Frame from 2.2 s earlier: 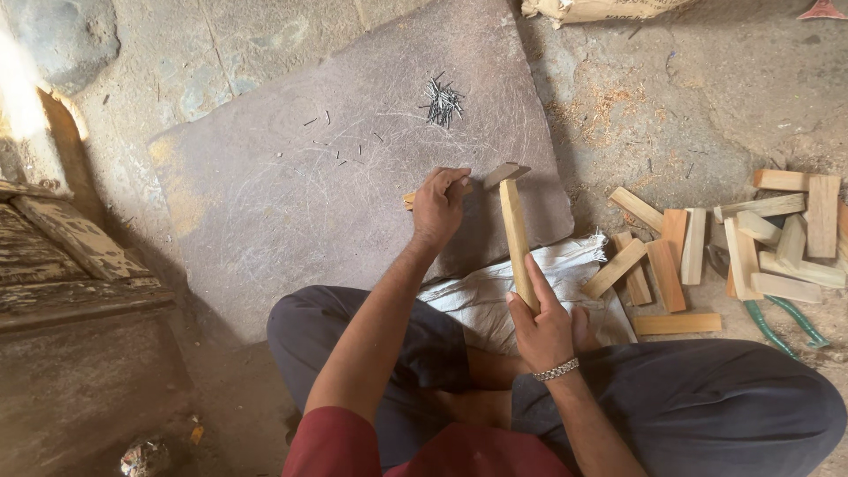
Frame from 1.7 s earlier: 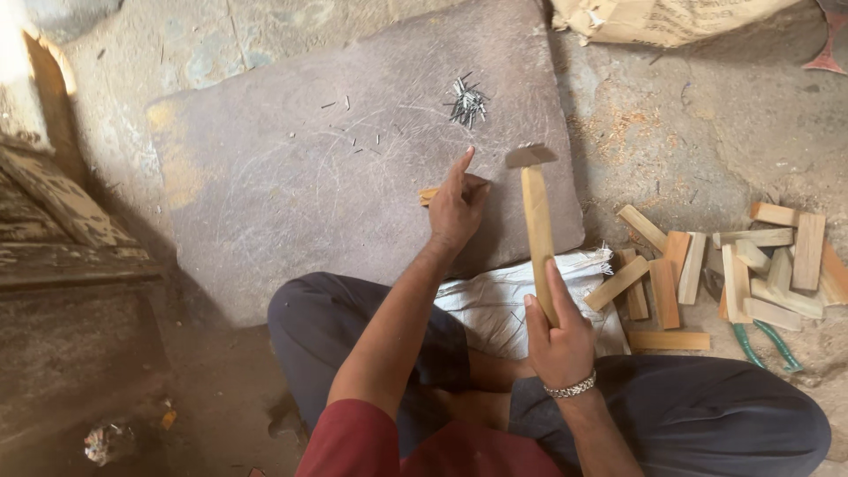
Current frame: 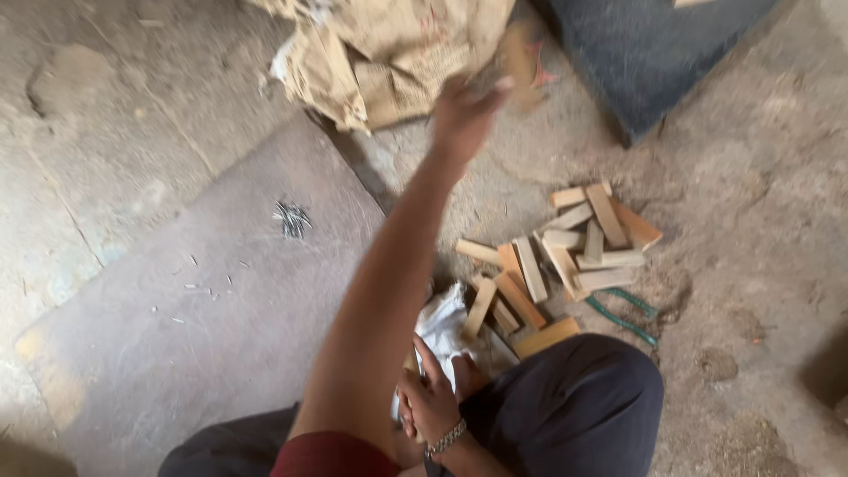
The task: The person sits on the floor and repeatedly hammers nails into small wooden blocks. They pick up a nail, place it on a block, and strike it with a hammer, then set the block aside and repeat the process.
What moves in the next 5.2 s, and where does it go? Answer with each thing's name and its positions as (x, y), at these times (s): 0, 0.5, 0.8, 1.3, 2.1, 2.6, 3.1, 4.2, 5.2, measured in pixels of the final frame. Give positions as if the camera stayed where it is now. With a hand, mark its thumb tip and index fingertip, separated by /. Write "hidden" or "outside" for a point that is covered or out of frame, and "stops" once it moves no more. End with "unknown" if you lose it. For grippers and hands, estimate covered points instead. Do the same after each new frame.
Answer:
wooden-handled hammer: (411, 363) (391, 301) (390, 321) (404, 325) (402, 323) (376, 338) (383, 333) (361, 316) (385, 336)
golden-brown wooden block: (521, 66) (603, 38) (660, 18) hidden hidden hidden hidden hidden hidden
pale wooden block: (480, 252) (449, 224) (426, 205) (324, 304) (315, 313) (315, 313) (307, 316) stops
left hand: (492, 111)/(486, 106) (478, 256)/(483, 241) (414, 212)/(426, 210) (309, 318)/(317, 300) (297, 244)/(296, 247) (316, 315)/(320, 307) (322, 300)/(326, 288) (336, 301)/(303, 273) (324, 299)/(317, 286)
right hand: (402, 379)/(410, 344) (400, 375)/(410, 345) (394, 376)/(406, 340) (400, 380)/(418, 339) (399, 381)/(419, 338) (388, 396)/(395, 350) (389, 396)/(401, 347) (378, 391)/(382, 347) (399, 400)/(407, 353)

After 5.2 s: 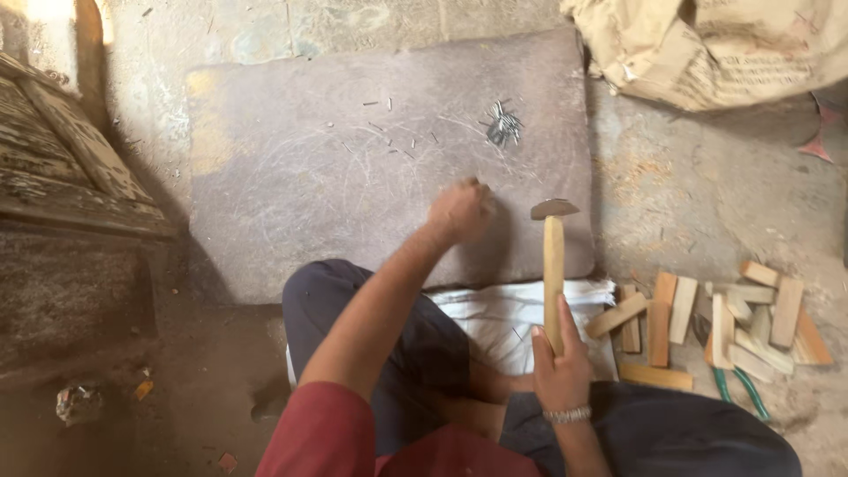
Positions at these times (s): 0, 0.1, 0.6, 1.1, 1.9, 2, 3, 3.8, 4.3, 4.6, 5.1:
wooden-handled hammer: (554, 269) (556, 280) (564, 272) (561, 266) (546, 264) (550, 268) (558, 264) (582, 235) (552, 270) (545, 280) (551, 247)
pale wooden block: (469, 199) (471, 223) (488, 223) (486, 203) (486, 203) (486, 203) (483, 204) (481, 204) (469, 201) (493, 172) outside
left hand: (493, 200)/(492, 184) (485, 192)/(478, 186) (480, 230)/(485, 211) (486, 124)/(484, 125) (494, 216)/(496, 213) (497, 216)/(499, 213) (505, 199)/(512, 191) (501, 207)/(496, 163) (490, 207)/(492, 174) (491, 180)/(486, 181) outside/(810, 230)
right hand: (536, 330)/(565, 296) (535, 334)/(565, 301) (540, 324)/(565, 292) (538, 320)/(564, 289) (531, 319)/(555, 288) (533, 320)/(558, 289) (540, 318)/(566, 286) (555, 309)/(584, 279) (526, 325)/(551, 290) (524, 325)/(543, 299) (527, 322)/(530, 302)

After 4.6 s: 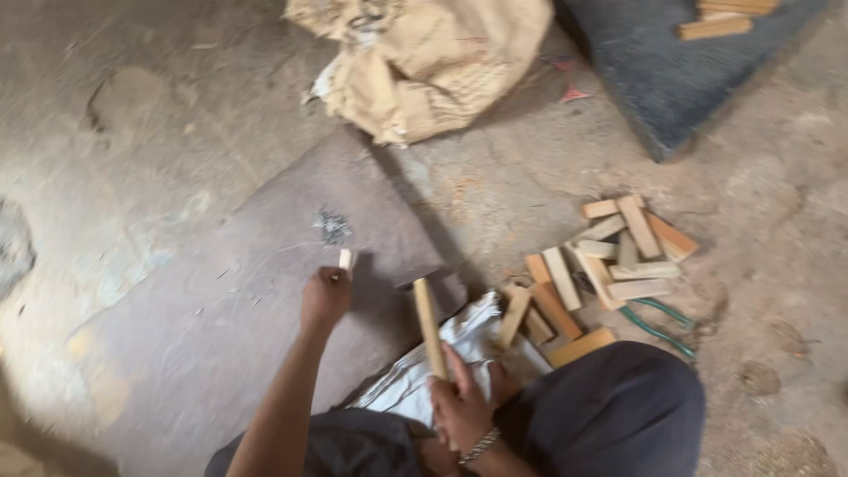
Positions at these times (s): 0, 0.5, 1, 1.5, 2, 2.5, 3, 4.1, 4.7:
wooden-handled hammer: (429, 327) (426, 293) (407, 314) (431, 336) (432, 320) (431, 317) (428, 313) (416, 321) (414, 320)
pale wooden block: (344, 264) (712, 46) hidden hidden hidden hidden hidden hidden hidden
yellow-brown wooden block: (513, 317) (513, 317) (517, 282) (395, 297) (348, 288) (348, 298) (348, 298) (342, 305) (342, 305)
left hand: (350, 269)/(348, 271) (617, 166)/(591, 165) (521, 301)/(505, 287) (381, 295)/(403, 285) (350, 296)/(349, 284) (332, 259)/(332, 260) (336, 237)/(334, 241) (353, 288)/(352, 285) (359, 288)/(356, 284)
right hand: (429, 379)/(441, 342) (438, 372)/(442, 348) (419, 385)/(420, 372) (428, 373)/(436, 339) (433, 368)/(447, 329) (431, 365)/(446, 329) (431, 370)/(446, 330) (420, 376)/(433, 330) (420, 376)/(432, 331)

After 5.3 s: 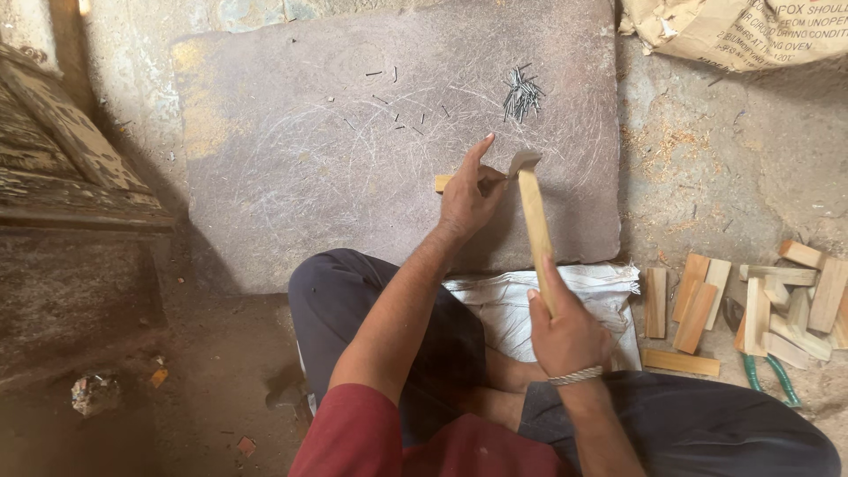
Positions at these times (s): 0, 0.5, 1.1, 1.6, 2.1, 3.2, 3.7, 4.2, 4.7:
wooden-handled hammer: (537, 228) (533, 231) (571, 256) (574, 247) (575, 243) (570, 249) (548, 261) (558, 255) (563, 254)
left hand: (503, 184)/(488, 134) (489, 183)/(480, 137) (468, 166)/(439, 174) (491, 126)/(482, 127) (505, 124)/(491, 124) (504, 107)/(506, 115) (485, 228)/(492, 224) (495, 178)/(498, 174) (499, 169)/(508, 160)
right hand: (534, 296)/(552, 257) (524, 294)/(543, 258) (548, 312)/(577, 278) (551, 307)/(582, 273) (552, 304)/(580, 272) (547, 310)/(573, 276) (538, 316)/(560, 275) (545, 315)/(568, 275) (548, 313)/(572, 276)

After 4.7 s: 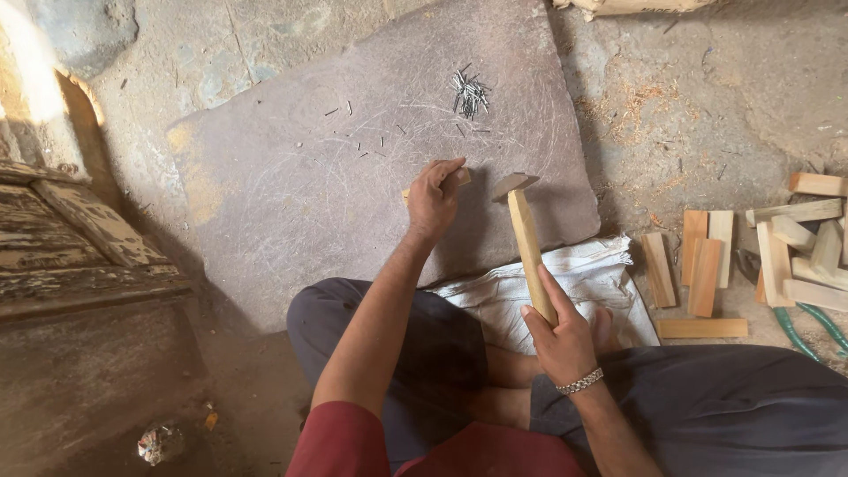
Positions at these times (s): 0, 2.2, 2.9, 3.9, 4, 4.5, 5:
wooden-handled hammer: (527, 245) (536, 286) (530, 252) (545, 250) (538, 248) (502, 258) (519, 254)
yellow-brown wooden block: (436, 187) (818, 15) hidden hidden hidden hidden hidden
light yellow wooden block: (771, 264) (771, 264) (709, 178) (435, 217) stops
left hand: (453, 172)/(460, 161) (753, 71)/(750, 50) (669, 162)/(649, 180) (453, 142)/(452, 148) (453, 140)/(448, 144) (454, 199)/(449, 193) (458, 195)/(460, 189)
right hand: (522, 309)/(543, 266) (526, 306)/(540, 270) (522, 301)/(533, 268) (523, 307)/(552, 271) (521, 313)/(549, 274) (502, 320)/(521, 276) (509, 318)/(533, 272)

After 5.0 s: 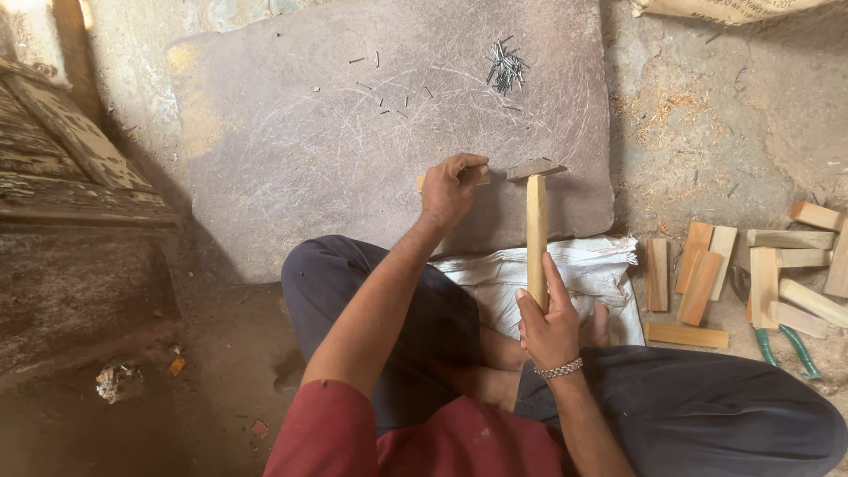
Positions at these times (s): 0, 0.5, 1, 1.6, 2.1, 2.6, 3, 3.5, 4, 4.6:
wooden-handled hammer: (537, 232) (533, 228) (515, 213) (530, 213) (556, 233) (566, 227) (561, 224) (542, 227) (546, 229) (529, 205)
light yellow wooden block: (453, 180) (449, 175) (448, 175) (452, 176) (466, 179) (480, 165) (480, 165) (464, 167) stops
left hand: (481, 166)/(483, 161) (484, 170)/(488, 164) (485, 175)/(466, 130) (475, 178)/(470, 139) (455, 172)/(436, 156) (494, 123)/(486, 120) (502, 108)/(501, 104) (491, 165)/(495, 157) (490, 160)/(494, 152) (496, 166)/(483, 126)
right hand: (517, 293)/(546, 253) (514, 290)/(544, 250) (515, 279)/(534, 241) (514, 284)/(539, 251) (530, 292)/(561, 258) (537, 286)/(568, 253) (534, 280)/(566, 247) (525, 291)/(552, 254) (526, 290)/(554, 252) (516, 276)/(538, 241)

